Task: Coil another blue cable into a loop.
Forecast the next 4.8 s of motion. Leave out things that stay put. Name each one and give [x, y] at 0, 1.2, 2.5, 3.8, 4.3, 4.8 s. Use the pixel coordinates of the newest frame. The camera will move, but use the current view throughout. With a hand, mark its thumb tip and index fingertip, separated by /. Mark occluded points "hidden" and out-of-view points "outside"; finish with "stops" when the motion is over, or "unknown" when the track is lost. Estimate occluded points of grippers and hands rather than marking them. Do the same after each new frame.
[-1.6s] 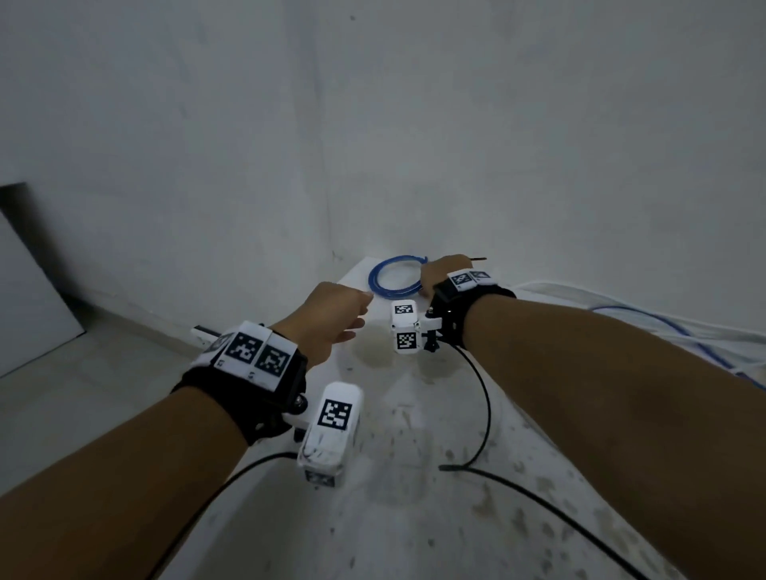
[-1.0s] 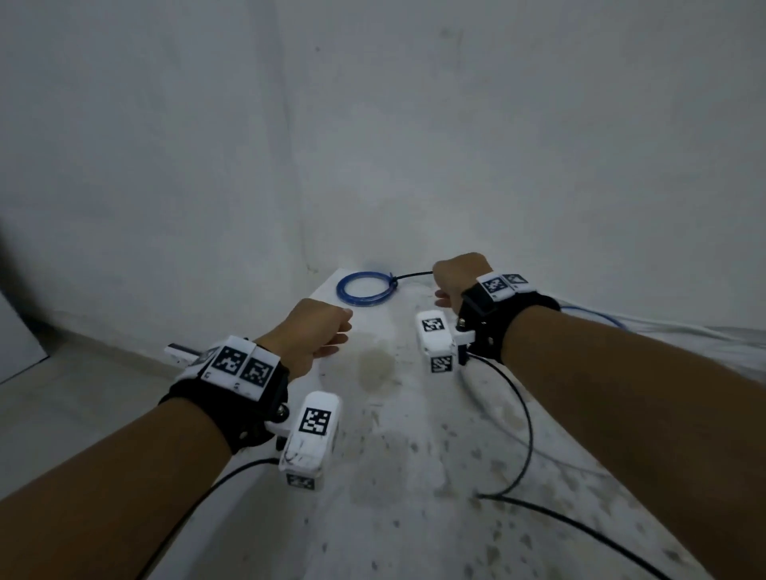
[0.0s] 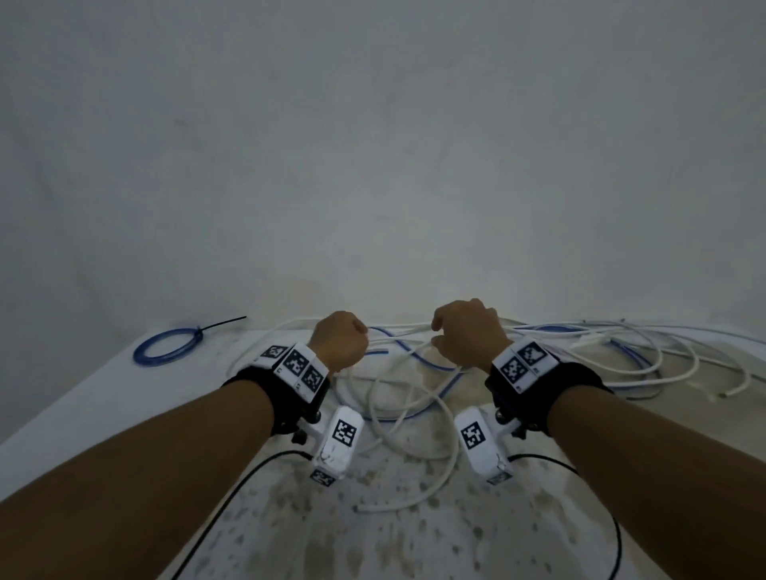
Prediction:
blue cable: [407, 352] [389, 233] [405, 259] [485, 319] [426, 301] [372, 336]
left hand: [358, 338]/[360, 344] [318, 258]/[327, 257] [341, 216]/[348, 229] [456, 317]/[436, 398] [307, 268]/[307, 277] [280, 240]/[292, 242]
right hand: [433, 335]/[438, 329] [426, 281]/[435, 284] [560, 299]/[553, 298] [576, 212]/[563, 192] [573, 222]/[534, 245] [512, 257]/[486, 275]

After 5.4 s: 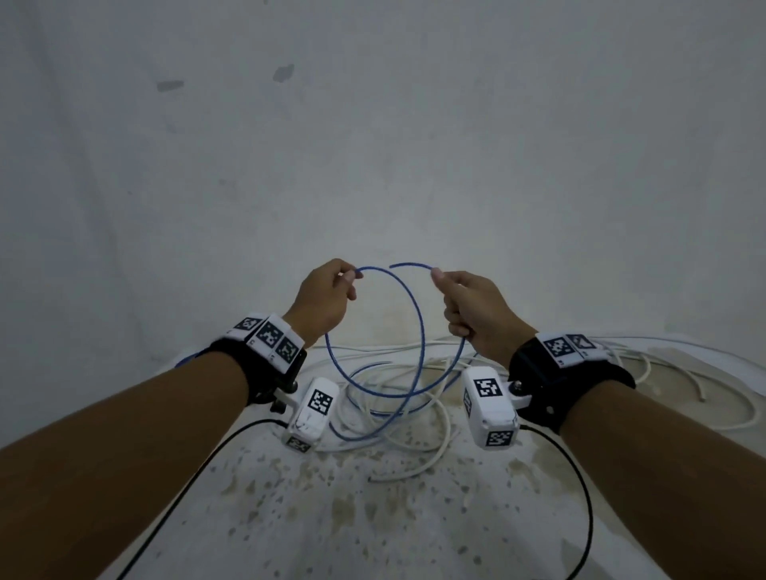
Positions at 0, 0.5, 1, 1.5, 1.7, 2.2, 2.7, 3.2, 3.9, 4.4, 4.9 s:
blue cable: [395, 341] [399, 322] [404, 310] [394, 347] [386, 361] [381, 354] [388, 351] [379, 353] [369, 359] [363, 360] [360, 360]
left hand: [348, 269]/[359, 278] [347, 305]/[358, 318] [307, 248]/[316, 257] [369, 311]/[373, 322] [381, 312]/[381, 318] [347, 309]/[358, 317] [364, 306]/[375, 308] [377, 288]/[378, 300] [367, 290]/[370, 310] [366, 303]/[364, 319] [367, 306]/[366, 324]
right hand: [434, 271]/[435, 287] [450, 264]/[454, 277] [482, 253]/[464, 269] [432, 282]/[413, 285] [412, 299]/[403, 314] [412, 301]/[393, 299] [410, 287]/[395, 297] [394, 297]/[389, 299] [391, 298]/[387, 303] [386, 310]/[382, 315] [387, 305]/[388, 317]

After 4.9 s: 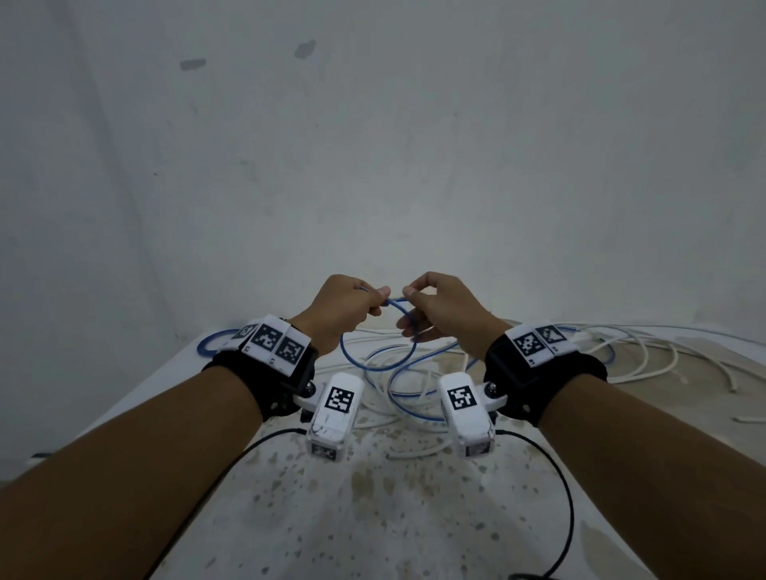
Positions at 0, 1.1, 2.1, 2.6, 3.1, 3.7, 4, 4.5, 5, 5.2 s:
blue cable: [381, 340] [429, 248] [486, 256] [421, 270] [412, 275] [409, 281] [411, 285] [398, 298] [403, 296] [407, 300]
left hand: [388, 286]/[387, 304] [447, 302]/[480, 365] [443, 268]/[448, 279] [390, 239]/[406, 250] [380, 233]/[399, 246] [386, 229]/[400, 244] [394, 236]/[408, 250] [399, 234]/[390, 261] [400, 227]/[393, 257] [405, 231]/[399, 258]
right hand: [408, 286]/[409, 298] [456, 212]/[452, 233] [526, 236]/[518, 254] [458, 242]/[454, 261] [434, 250]/[436, 272] [431, 250]/[433, 272] [432, 257]/[433, 277] [420, 253]/[411, 289] [424, 255]/[422, 275] [424, 262]/[418, 274]

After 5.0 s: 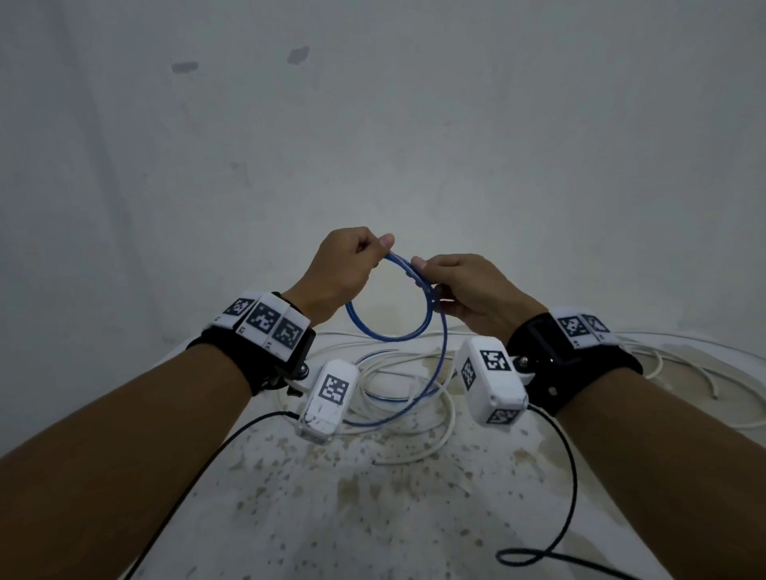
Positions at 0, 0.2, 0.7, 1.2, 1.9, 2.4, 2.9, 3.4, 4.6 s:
blue cable: [391, 301] [395, 305] [389, 314] [430, 259] [415, 260] [402, 265] [393, 268] [377, 278] [364, 311]
left hand: [388, 233]/[381, 262] [393, 236]/[387, 263] [392, 249]/[385, 273] [413, 301]/[412, 342] [374, 261]/[386, 259] [360, 253]/[367, 242] [365, 257]/[364, 244] [339, 244]/[358, 251] [352, 261]/[367, 273]
right hand: [412, 261]/[411, 281] [412, 267]/[406, 280] [401, 264]/[405, 290] [474, 239]/[456, 256] [460, 248]/[445, 262] [445, 249]/[430, 267] [437, 251]/[422, 269] [413, 253]/[404, 276] [379, 276]/[373, 296]

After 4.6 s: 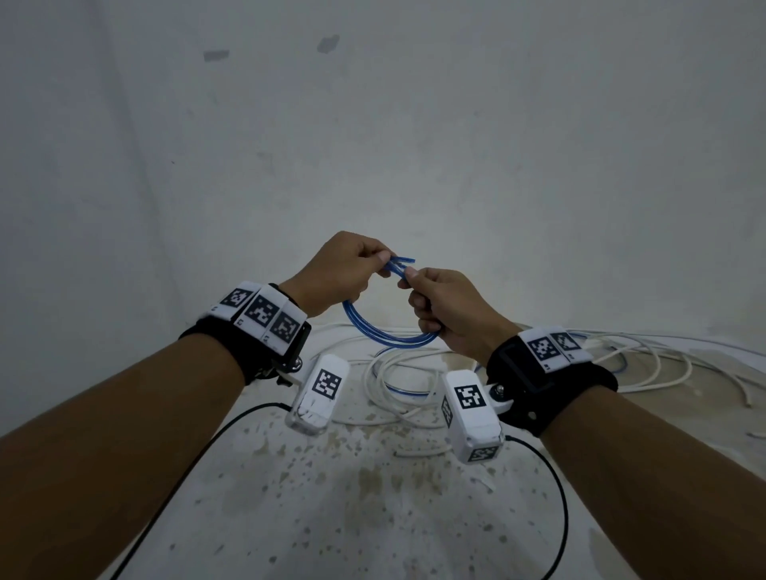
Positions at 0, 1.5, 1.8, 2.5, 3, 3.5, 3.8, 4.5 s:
blue cable: [391, 303] [389, 321] [389, 324] [405, 332] [440, 348] [447, 326] [435, 310] [425, 313]
left hand: [381, 252]/[396, 264] [392, 264]/[396, 277] [393, 269]/[391, 280] [410, 281]/[403, 292] [442, 294]/[442, 307] [420, 280]/[431, 291] [400, 282]/[412, 278] [390, 284]/[413, 274]
right hand: [408, 268]/[402, 288] [411, 279]/[398, 298] [409, 279]/[407, 303] [424, 288]/[412, 308] [465, 298]/[451, 324] [477, 284]/[475, 307] [468, 284]/[461, 304] [464, 282]/[450, 304]

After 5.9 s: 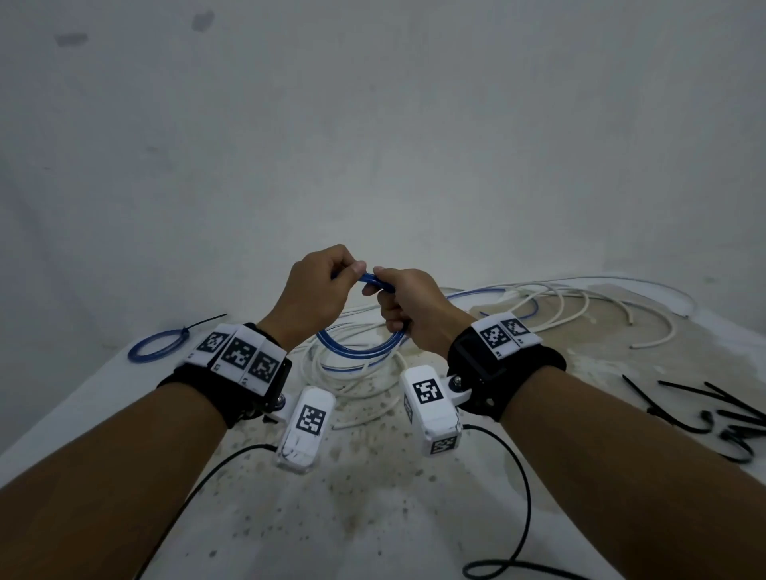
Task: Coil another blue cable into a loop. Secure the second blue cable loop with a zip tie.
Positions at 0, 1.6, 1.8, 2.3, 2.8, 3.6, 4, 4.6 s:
blue cable: [361, 317] [486, 369] [474, 363] [423, 352] [340, 349] [342, 322] [345, 327] [344, 331]
black zip tie: [661, 410] [663, 409] [632, 385] [452, 293] [338, 304] [339, 284] [340, 282] [341, 300]
left hand: [361, 260]/[354, 280] [499, 303]/[490, 325] [486, 300]/[479, 322] [424, 291]/[418, 312] [332, 299]/[331, 315] [329, 284]/[336, 294] [331, 289]/[338, 299] [328, 291]/[330, 305]
right hand: [380, 269]/[369, 294] [677, 406]/[688, 400] [678, 372]/[678, 378] [457, 294]/[456, 294] [342, 303]/[342, 308] [359, 297]/[350, 286] [330, 269]/[345, 269] [344, 283]/[344, 288]

